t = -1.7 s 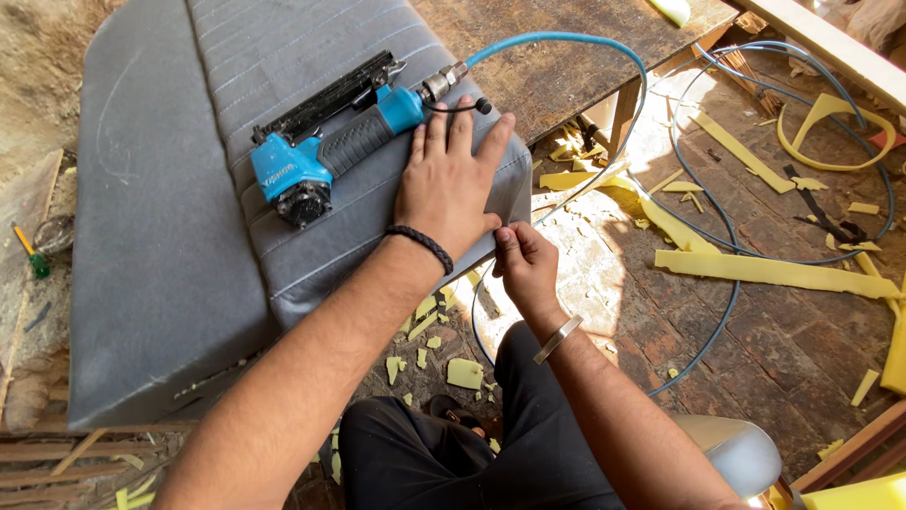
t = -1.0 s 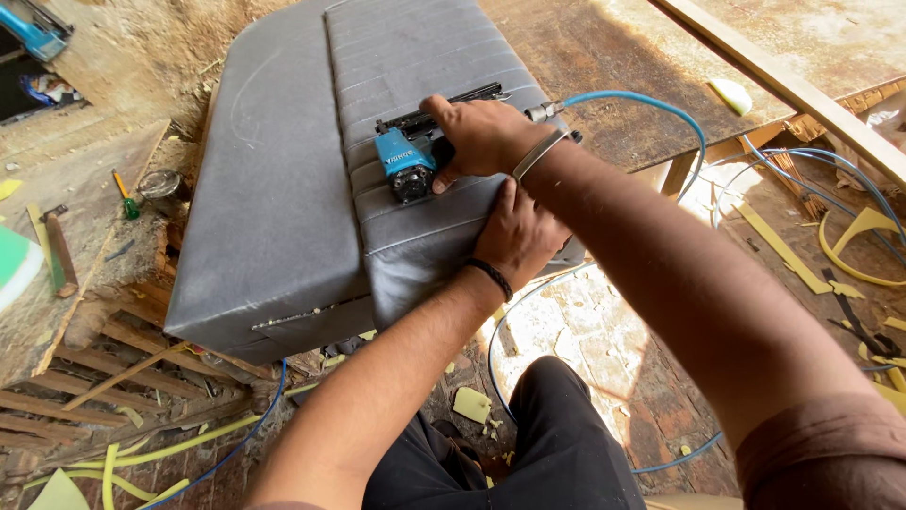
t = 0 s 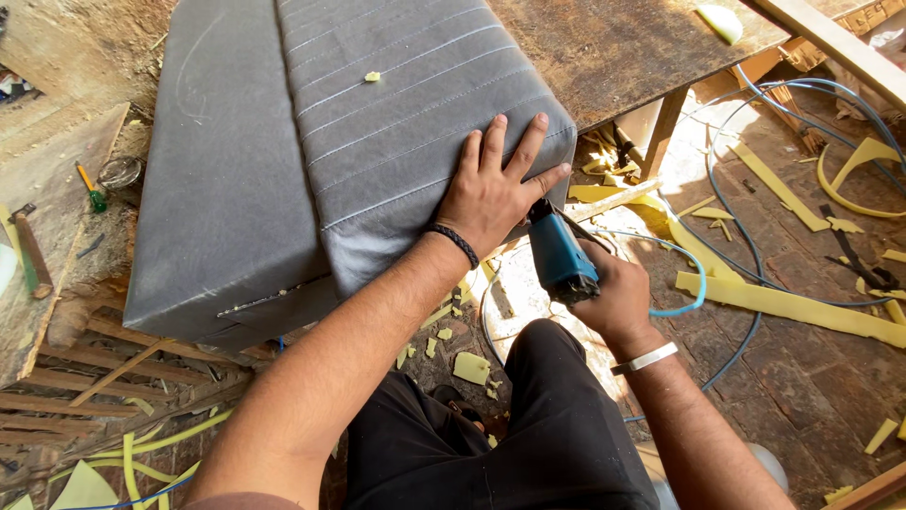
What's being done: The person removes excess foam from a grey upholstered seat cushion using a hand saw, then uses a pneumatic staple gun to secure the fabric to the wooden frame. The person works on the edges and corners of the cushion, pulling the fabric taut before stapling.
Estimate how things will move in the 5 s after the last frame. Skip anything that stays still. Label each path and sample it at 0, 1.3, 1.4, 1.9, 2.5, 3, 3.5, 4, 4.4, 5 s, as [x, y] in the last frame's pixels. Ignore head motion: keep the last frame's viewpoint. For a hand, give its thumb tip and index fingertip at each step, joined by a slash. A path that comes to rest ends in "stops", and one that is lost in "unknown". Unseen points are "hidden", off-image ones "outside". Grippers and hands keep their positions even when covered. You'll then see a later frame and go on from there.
blue pneumatic staple gun: [565, 255] [541, 271] [538, 276] [524, 316] [492, 298] [433, 293] [439, 294] [434, 307] [455, 312] [371, 114]
grey upholstery fabric flap: [362, 258] [362, 258] [362, 258] [359, 260] [393, 240] [402, 227] [400, 228] [407, 226] [408, 224] [412, 234]
left hand: [529, 185]/[564, 164] [449, 257]/[436, 190] [434, 274]/[394, 230] [401, 274]/[370, 273] [405, 253]/[417, 264] [409, 263]/[411, 259] [400, 256]/[408, 260] [366, 304]/[375, 309] [396, 258]/[388, 255] [405, 264]/[399, 257]
right hand: [562, 289]/[574, 240] [536, 303]/[543, 283] [528, 309]/[539, 295] [505, 348]/[518, 337] [485, 335]/[489, 298] [457, 318]/[430, 268] [465, 327]/[443, 271] [455, 337]/[440, 286] [477, 353]/[466, 298] [377, 177]/[353, 94]

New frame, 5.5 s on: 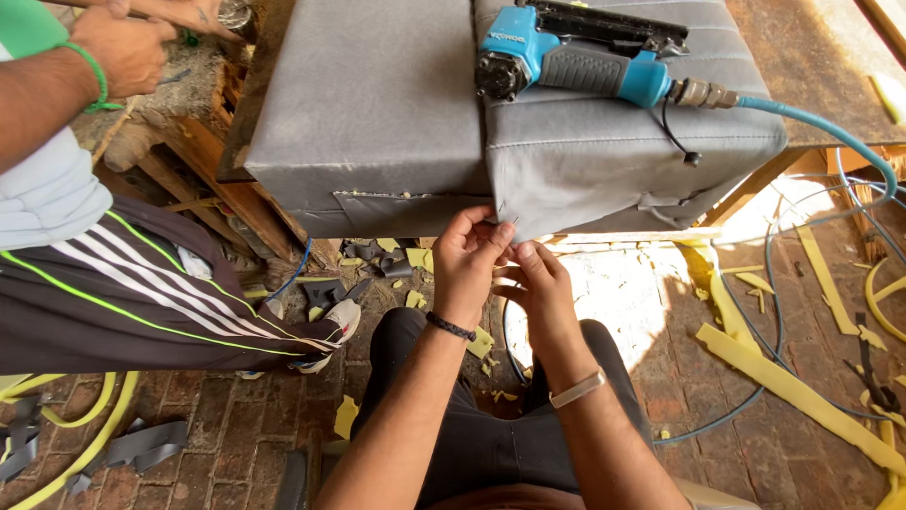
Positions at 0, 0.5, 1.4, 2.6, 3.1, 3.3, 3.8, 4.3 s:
grey upholstery fabric flap: [529, 187] [527, 187] [526, 187] [535, 163] [537, 159] [533, 183] stops
left hand: [508, 225]/[501, 214] [497, 217]/[490, 205] [508, 228]/[494, 208] [494, 228]/[482, 192] [459, 246]/[463, 191] [479, 242]/[469, 199] [507, 210]/[502, 212] [496, 223]/[481, 202]
right hand: [525, 244]/[516, 249] [508, 226]/[495, 221] [509, 230]/[502, 220] [579, 179]/[567, 191] [583, 174]/[577, 181] [539, 216]/[537, 227] [514, 230]/[510, 241] [540, 218]/[543, 231]

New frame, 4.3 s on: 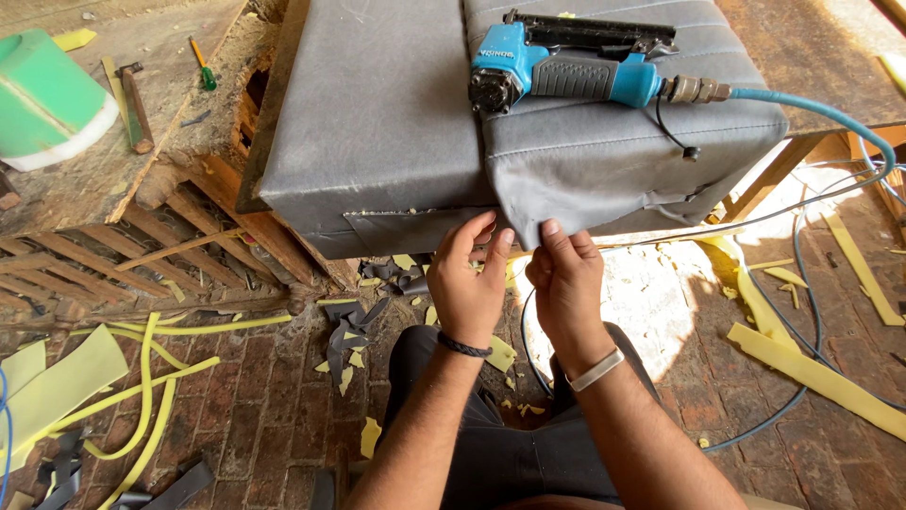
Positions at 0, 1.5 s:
left hand: [503, 232]/[487, 213] [490, 217]/[482, 222]
right hand: [547, 225]/[550, 237] [494, 229]/[491, 245]

